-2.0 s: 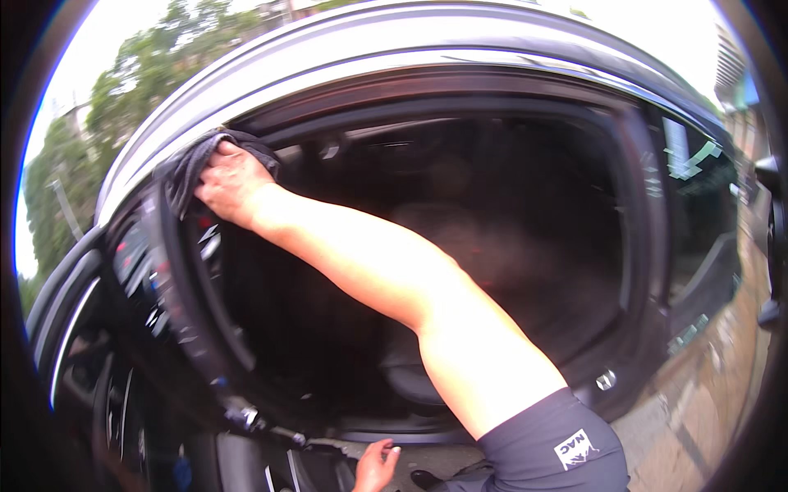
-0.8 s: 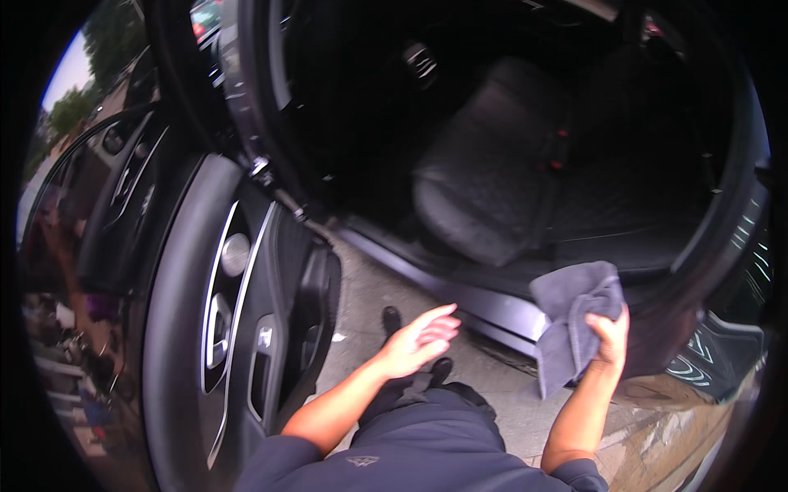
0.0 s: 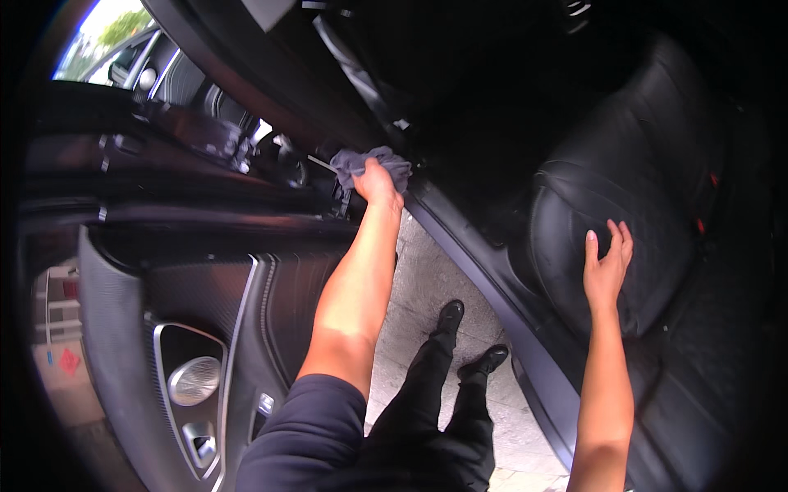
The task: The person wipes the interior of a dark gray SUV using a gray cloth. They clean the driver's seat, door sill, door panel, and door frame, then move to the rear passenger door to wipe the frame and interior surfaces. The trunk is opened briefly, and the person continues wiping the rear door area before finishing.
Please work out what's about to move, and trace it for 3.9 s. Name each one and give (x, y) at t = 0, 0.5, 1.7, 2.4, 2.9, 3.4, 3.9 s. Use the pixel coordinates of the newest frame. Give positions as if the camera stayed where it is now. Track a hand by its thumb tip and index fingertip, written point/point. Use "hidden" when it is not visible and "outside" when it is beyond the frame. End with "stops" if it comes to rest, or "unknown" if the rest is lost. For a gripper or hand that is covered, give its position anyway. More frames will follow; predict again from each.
gray cloth: (369, 166) (366, 171) (411, 210) (405, 150) (408, 154) (435, 185) (442, 186)
left hand: (374, 159)/(364, 149) (381, 177)/(368, 163) (412, 216)/(399, 199) (406, 176)/(401, 159) (416, 180)/(403, 161) (453, 201)/(437, 185) (455, 203)/(443, 191)
right hand: (591, 240)/(610, 226) (580, 231)/(599, 214) (579, 239)/(598, 220) stops

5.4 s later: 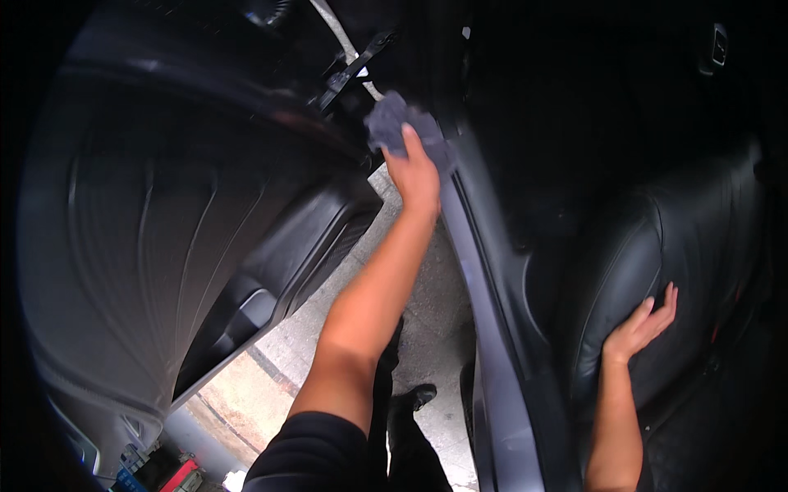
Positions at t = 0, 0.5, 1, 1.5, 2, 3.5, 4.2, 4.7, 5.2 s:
gray cloth: (406, 129) (423, 159) (474, 328) (443, 196) (503, 448) outside outside outside outside
left hand: (404, 132)/(398, 123) (415, 149)/(422, 152) (470, 318)/(487, 320) (466, 214)/(446, 193) (517, 475)/(507, 445) outside outside outside outside
right hand: (651, 299)/(671, 285) (660, 311)/(678, 293) (671, 294)/(685, 279) (664, 293)/(680, 280) (670, 267)/(684, 260) outside outside outside outside

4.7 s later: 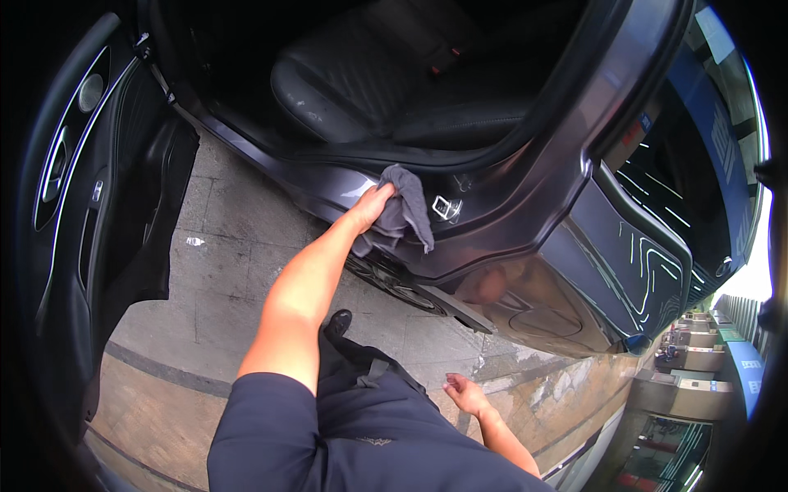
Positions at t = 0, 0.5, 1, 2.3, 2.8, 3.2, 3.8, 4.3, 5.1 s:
gray cloth: (399, 209) (440, 277) (426, 285) (206, 234) (200, 208) (122, 63) (116, 83) (126, 60) (169, 93)
left hand: (398, 188)/(410, 195) (446, 306)/(448, 286) (427, 304)/(425, 287) (185, 251)/(200, 222) (193, 200)/(187, 189) (116, 222)/(98, 189) (116, 233)/(96, 190) stops
right hand: (445, 389)/(449, 379) (467, 381)/(468, 374) (463, 386)/(464, 382) (311, 293)/(319, 271) (214, 194)/(203, 204) (112, 78)/(127, 58) (97, 113)/(110, 77) (126, 66)/(127, 66) (159, 86)/(166, 94)

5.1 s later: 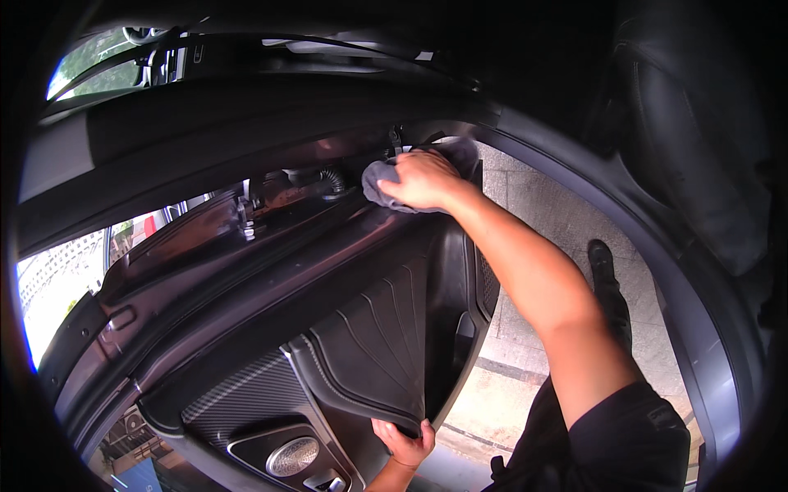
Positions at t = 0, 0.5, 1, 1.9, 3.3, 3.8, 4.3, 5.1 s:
gray cloth: (400, 180) (468, 167) (447, 168) (472, 182) (496, 286) (486, 334) (482, 274) (429, 379)
left hand: (425, 424)/(385, 421) (421, 429)/(376, 426) (425, 418)/(379, 414) (421, 396)/(381, 387) (411, 419)/(375, 412) (409, 427)/(373, 419) (412, 438)/(377, 430) (427, 468)/(387, 454)
right hand: (371, 188)/(395, 176) (461, 152)/(450, 172) (445, 161)/(439, 167) (470, 185)/(473, 176) (481, 257)/(472, 251) (486, 324)/(477, 321) (461, 289)/(463, 270) (423, 384)/(417, 374)

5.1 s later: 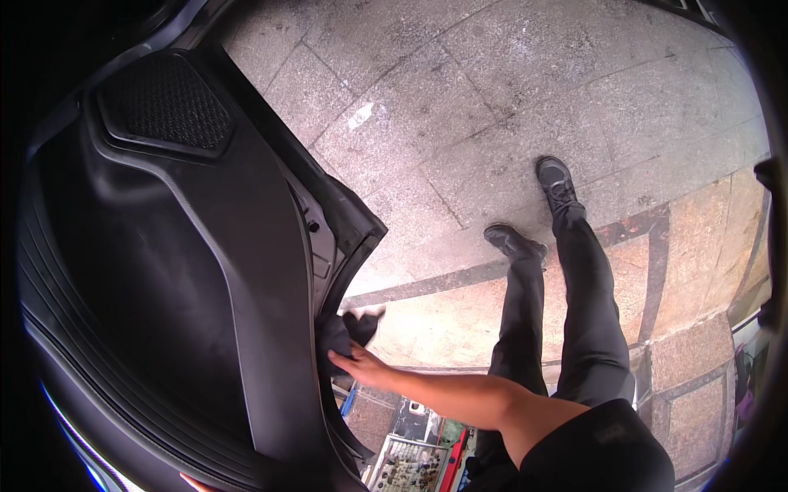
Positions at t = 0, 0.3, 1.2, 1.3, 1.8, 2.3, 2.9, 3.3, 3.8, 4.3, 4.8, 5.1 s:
gray cloth: (341, 338) (343, 236) (355, 424) (372, 452) (327, 383) (328, 246) (347, 391) (369, 448) outside (368, 447) (373, 487) outside
left hand: outside/(196, 475) (229, 490)/(181, 473) (453, 449)/(447, 441) (450, 448)/(445, 441) (472, 454)/(468, 451) (486, 459)/(484, 455) (473, 451)/(476, 446) (456, 430)/(457, 425) (453, 412)/(456, 405) (442, 423)/(446, 420) (438, 422)/(441, 416) (438, 419)/(442, 415)
right hand: (326, 350)/(323, 338) (316, 238)/(329, 227) (352, 454)/(342, 443) (371, 474)/(348, 452) (327, 383)/(311, 356) (313, 233)/(310, 228) (322, 396)/(307, 383) (358, 456)/(345, 435) outside (378, 447)/(367, 447) (371, 487)/outside outside

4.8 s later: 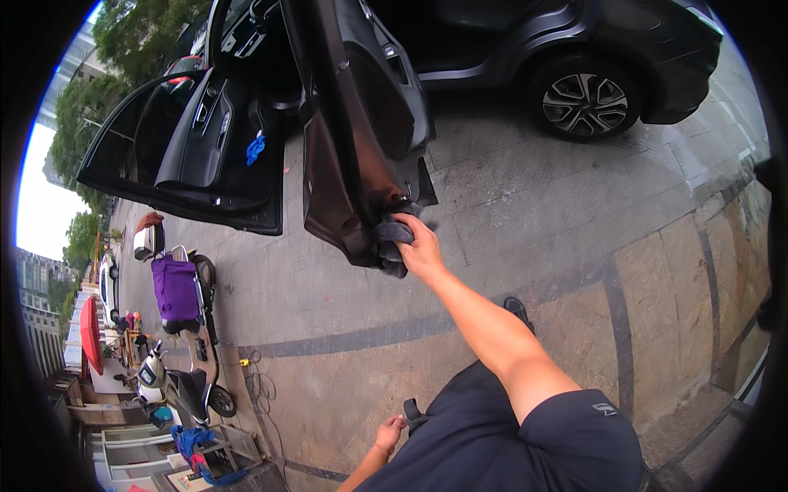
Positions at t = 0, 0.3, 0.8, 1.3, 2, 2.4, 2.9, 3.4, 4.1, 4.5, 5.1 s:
gray cloth: (394, 241) (415, 167) (369, 177) (354, 84) hidden hidden outside outside (463, 11) (548, 22) (584, 7)
left hand: (402, 418)/(404, 419) (400, 420)/(403, 423) (402, 399)/(405, 404) (436, 332)/(439, 336) (451, 261)/(454, 267) (441, 186)/(444, 192) (425, 124)/(428, 130) (430, 126)/(435, 131) (434, 40)/(432, 48) (542, 8)/(546, 14) (590, 14)/outside
right hand: (395, 235)/(398, 215) (374, 181)/(375, 151) (361, 175)/(358, 152) (319, 67)/(316, 33) unknown

